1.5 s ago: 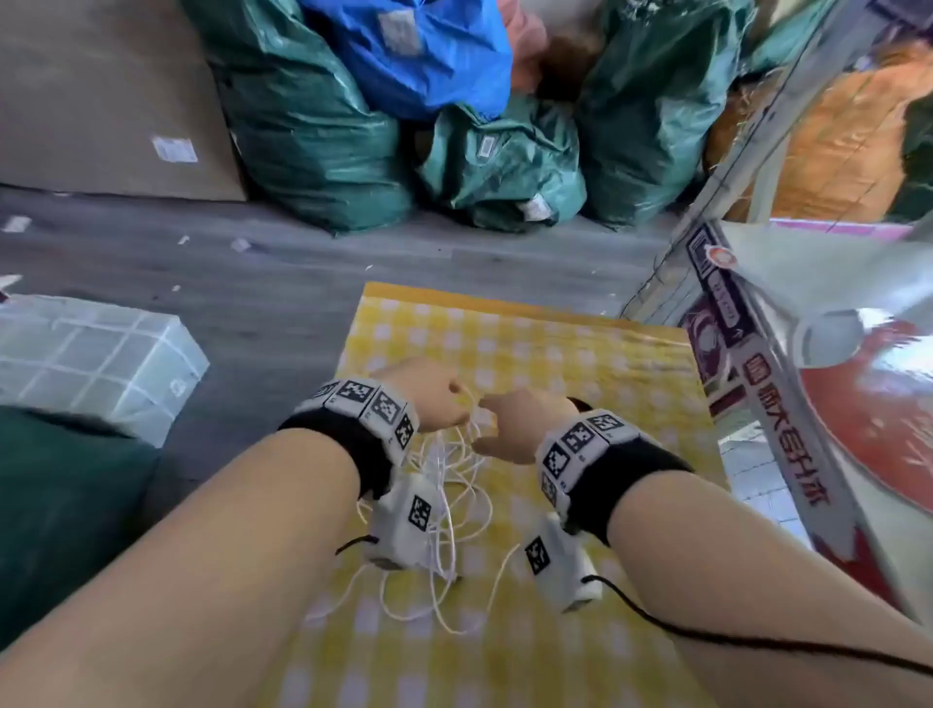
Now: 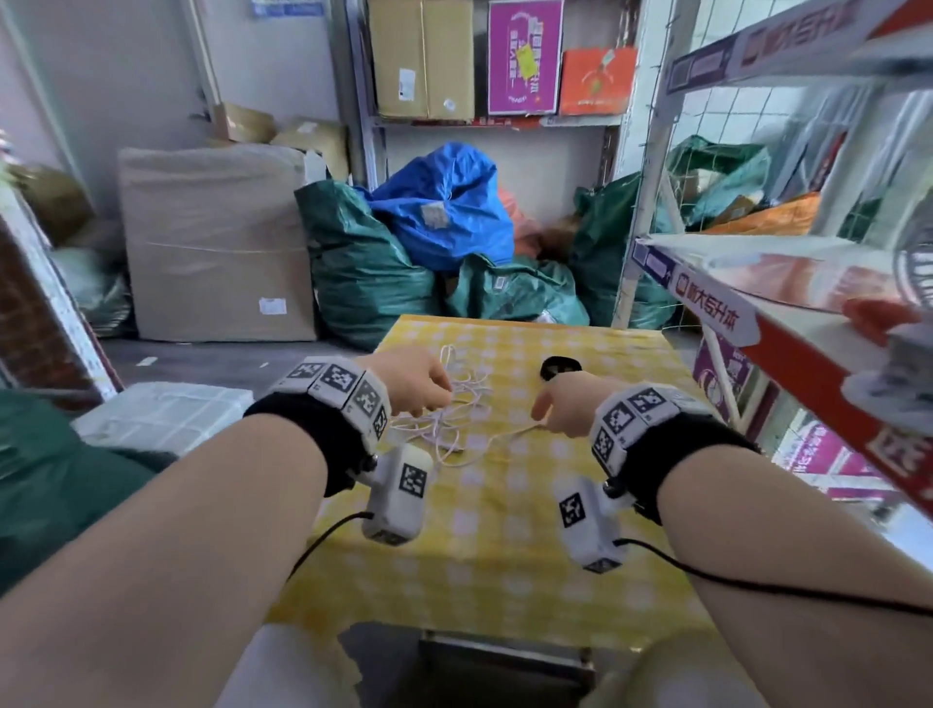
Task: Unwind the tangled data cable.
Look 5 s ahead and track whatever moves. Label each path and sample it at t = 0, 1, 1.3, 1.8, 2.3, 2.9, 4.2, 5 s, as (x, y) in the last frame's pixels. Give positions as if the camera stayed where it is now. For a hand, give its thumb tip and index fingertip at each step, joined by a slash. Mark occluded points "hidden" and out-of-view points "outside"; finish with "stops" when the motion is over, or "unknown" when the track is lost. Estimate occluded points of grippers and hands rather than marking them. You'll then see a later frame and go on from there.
white data cable: (449, 413) (461, 399) (450, 384) (466, 385) (449, 382) (460, 382) (475, 387) (477, 375)
left hand: (451, 399)/(450, 404) (489, 374)/(469, 393) (452, 339)/(437, 361) (502, 335)/(494, 350) (455, 338)/(451, 360) (470, 350)/(463, 372) (488, 344)/(487, 363) (464, 334)/(469, 353)
right hand: (553, 413)/(538, 415) (563, 386)/(571, 407) (626, 375)/(626, 392) (492, 353)/(493, 360) (623, 363)/(625, 374) (594, 345)/(590, 358) (527, 348)/(524, 333) (547, 318)/(531, 296)

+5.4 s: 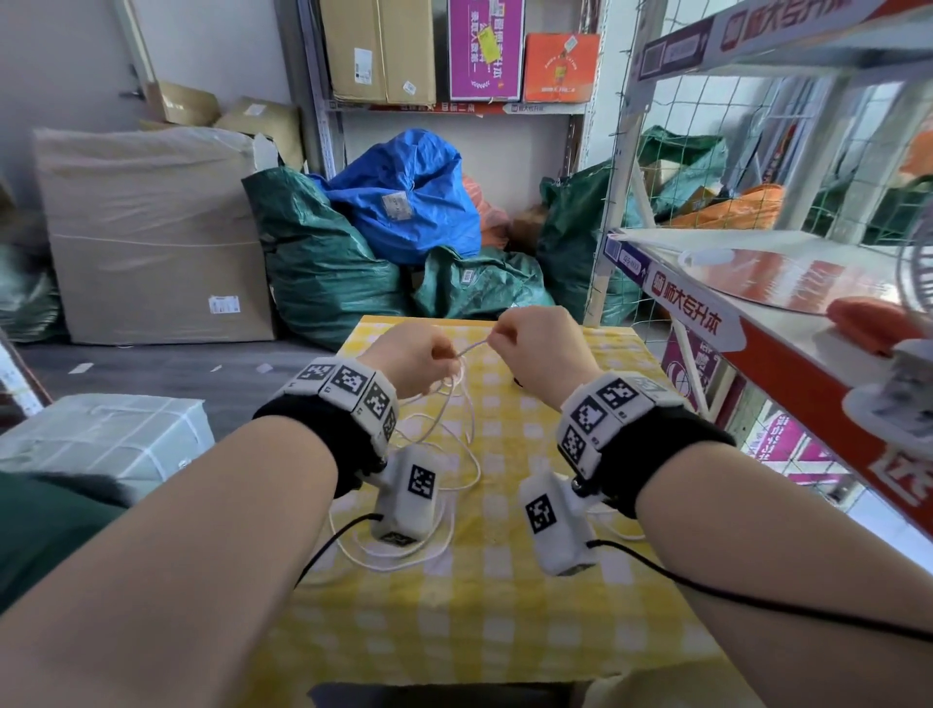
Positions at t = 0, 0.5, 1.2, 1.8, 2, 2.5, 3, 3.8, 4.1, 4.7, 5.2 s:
white data cable: (442, 416) (445, 420) (404, 393) (454, 428) (433, 437) (427, 418) (435, 422) (448, 408) (452, 413) (442, 419) (432, 406)
left hand: (458, 361)/(454, 375) (424, 350)/(406, 369) (297, 331)/(282, 341) (460, 362)/(467, 379) (431, 350)/(434, 363) (381, 358)/(390, 365) (423, 354)/(434, 353) (424, 363)/(436, 346) (435, 368)/(444, 359) (436, 361)/(439, 350) (422, 318)/(405, 346)
right hand: (495, 326)/(494, 339) (536, 317)/(534, 335) (584, 337)/(574, 338) (543, 286)/(539, 309) (549, 299)/(542, 323) (573, 335)/(570, 347) (463, 372)/(469, 336) (475, 314)/(475, 336) (478, 304)/(476, 329) (461, 335)/(453, 346) (534, 326)/(536, 338)

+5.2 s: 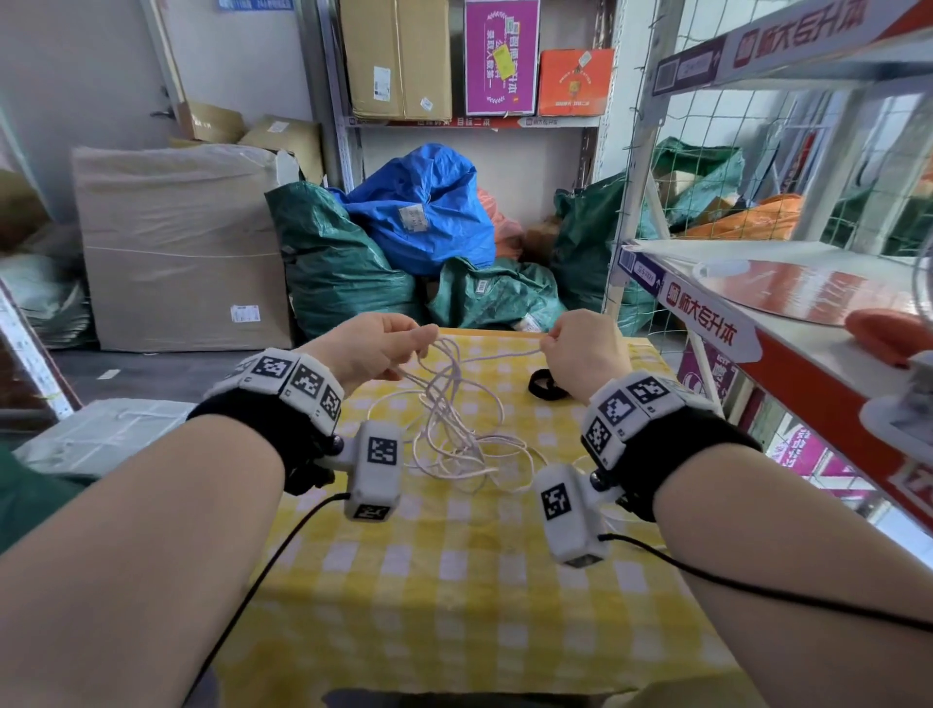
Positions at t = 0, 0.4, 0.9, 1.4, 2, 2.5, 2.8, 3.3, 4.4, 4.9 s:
white data cable: (449, 413) (439, 425) (438, 423) (425, 425) (421, 425) (425, 427) (430, 436) (438, 424) (437, 443) (436, 456)
left hand: (441, 328)/(425, 355) (404, 361)/(368, 395) (388, 415)/(369, 427) (407, 431)/(413, 413) (404, 419)/(400, 369) (417, 420)/(424, 393) (427, 421)/(445, 399) (401, 398)/(417, 379) (389, 396)/(413, 399) (418, 395)/(414, 407)
right hand: (549, 335)/(551, 347) (564, 333)/(566, 344) (568, 385)/(570, 389) (434, 438)/(440, 447) (438, 437)/(431, 446) (439, 428)/(447, 412) (430, 410)/(443, 398) (452, 374)/(449, 385) (464, 395)/(435, 387) (450, 432)/(438, 431)

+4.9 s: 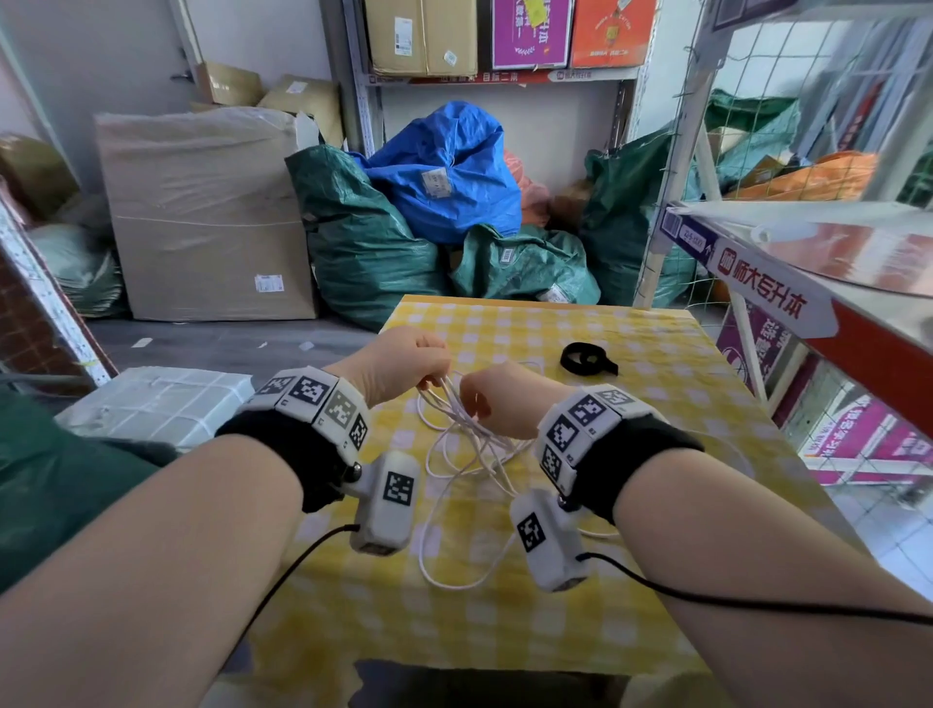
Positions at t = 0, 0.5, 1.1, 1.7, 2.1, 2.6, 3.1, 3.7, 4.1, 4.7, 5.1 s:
white data cable: (466, 435) (470, 415) (499, 404) (492, 417) (489, 421) (480, 425) (488, 417) (490, 438) (505, 444) (597, 456) (597, 431)
left hand: (448, 371)/(444, 383) (397, 383)/(384, 380) (472, 352)/(473, 375) (446, 234)/(456, 256) (439, 229)/(456, 245) (434, 227)/(454, 234) (469, 332)/(491, 323) (434, 213)/(453, 218) (430, 174)/(447, 170) (632, 270)/(629, 306) (610, 300)/(589, 302)
right hand: (481, 410)/(468, 408) (577, 359)/(576, 367) (584, 264)/(592, 262) (481, 356)/(483, 374) (478, 372)/(478, 367) (468, 351)/(468, 365) (493, 273)/(486, 291) (479, 301)/(473, 351) (544, 214)/(537, 261) (671, 175)/(636, 235) (725, 198)/(686, 255)

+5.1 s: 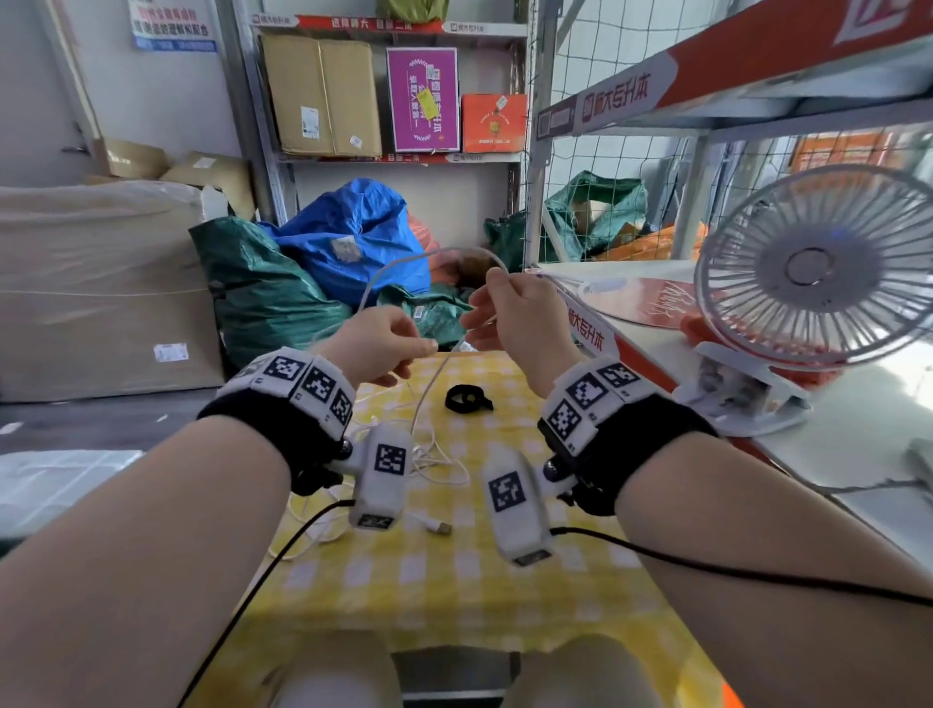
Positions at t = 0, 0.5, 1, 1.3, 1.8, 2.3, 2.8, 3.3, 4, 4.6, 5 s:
white data cable: (423, 445) (393, 447) (367, 427) (387, 417) (444, 402) (435, 478) (420, 473) (393, 453) (380, 464) (374, 458) (354, 451)
left hand: (436, 343)/(421, 346) (391, 396)/(376, 408) (309, 311)/(300, 340) (326, 261)/(314, 296) (464, 287)/(458, 322) (451, 410)/(460, 408) (415, 482)/(419, 480) (380, 508)/(351, 502) (358, 477)/(372, 469) (353, 468)/(361, 465) (314, 371)/(306, 404)
right hand: (493, 268)/(472, 308) (522, 291)/(509, 326) (514, 333)/(528, 335) (530, 351)/(543, 348) (547, 376)/(551, 382) (516, 398)/(494, 385) (444, 479)/(442, 483) (533, 414)/(530, 431) (419, 483)/(423, 490) (408, 445)/(424, 457) (487, 380)/(481, 404)

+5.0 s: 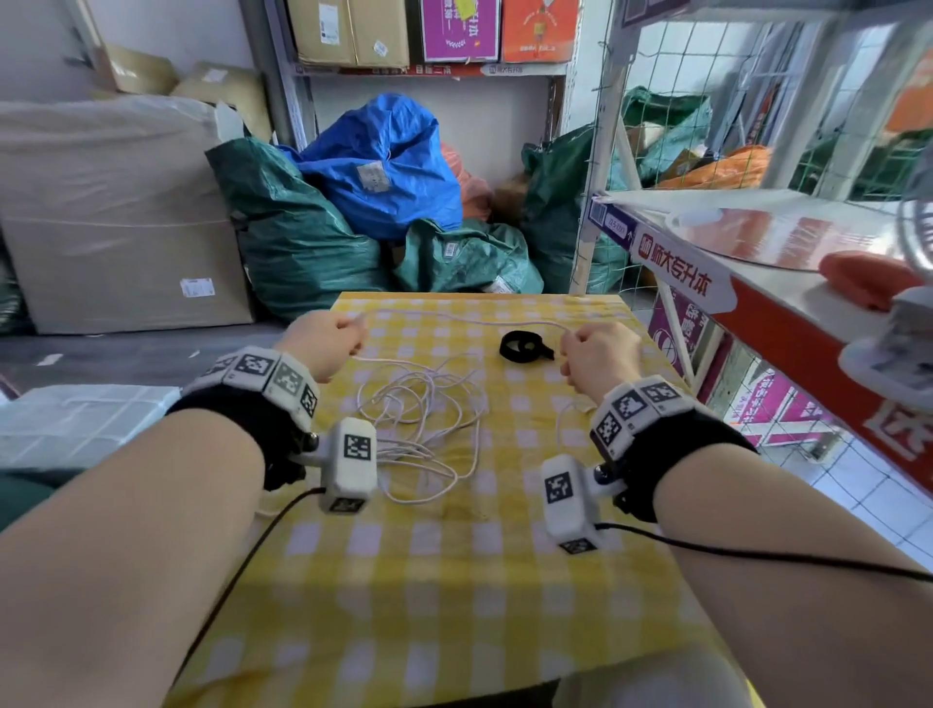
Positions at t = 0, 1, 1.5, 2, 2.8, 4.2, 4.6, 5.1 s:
white data cable: (418, 409) (462, 411) (447, 407) (430, 393) (417, 389) (433, 387) (456, 370) (417, 364)
left hand: (369, 315)/(361, 353) (467, 388)/(461, 394) (440, 501)/(435, 498) (448, 436)/(442, 457) (405, 336)/(402, 360) (442, 327)/(436, 328) (428, 322)/(418, 317) (322, 355)/(319, 356)
right hand: (569, 330)/(559, 359) (569, 297)/(582, 352) (594, 360)/(589, 352) (461, 440)/(452, 443) (490, 350)/(491, 291) (448, 318)/(444, 311) (527, 305)/(519, 320) (583, 298)/(578, 307)

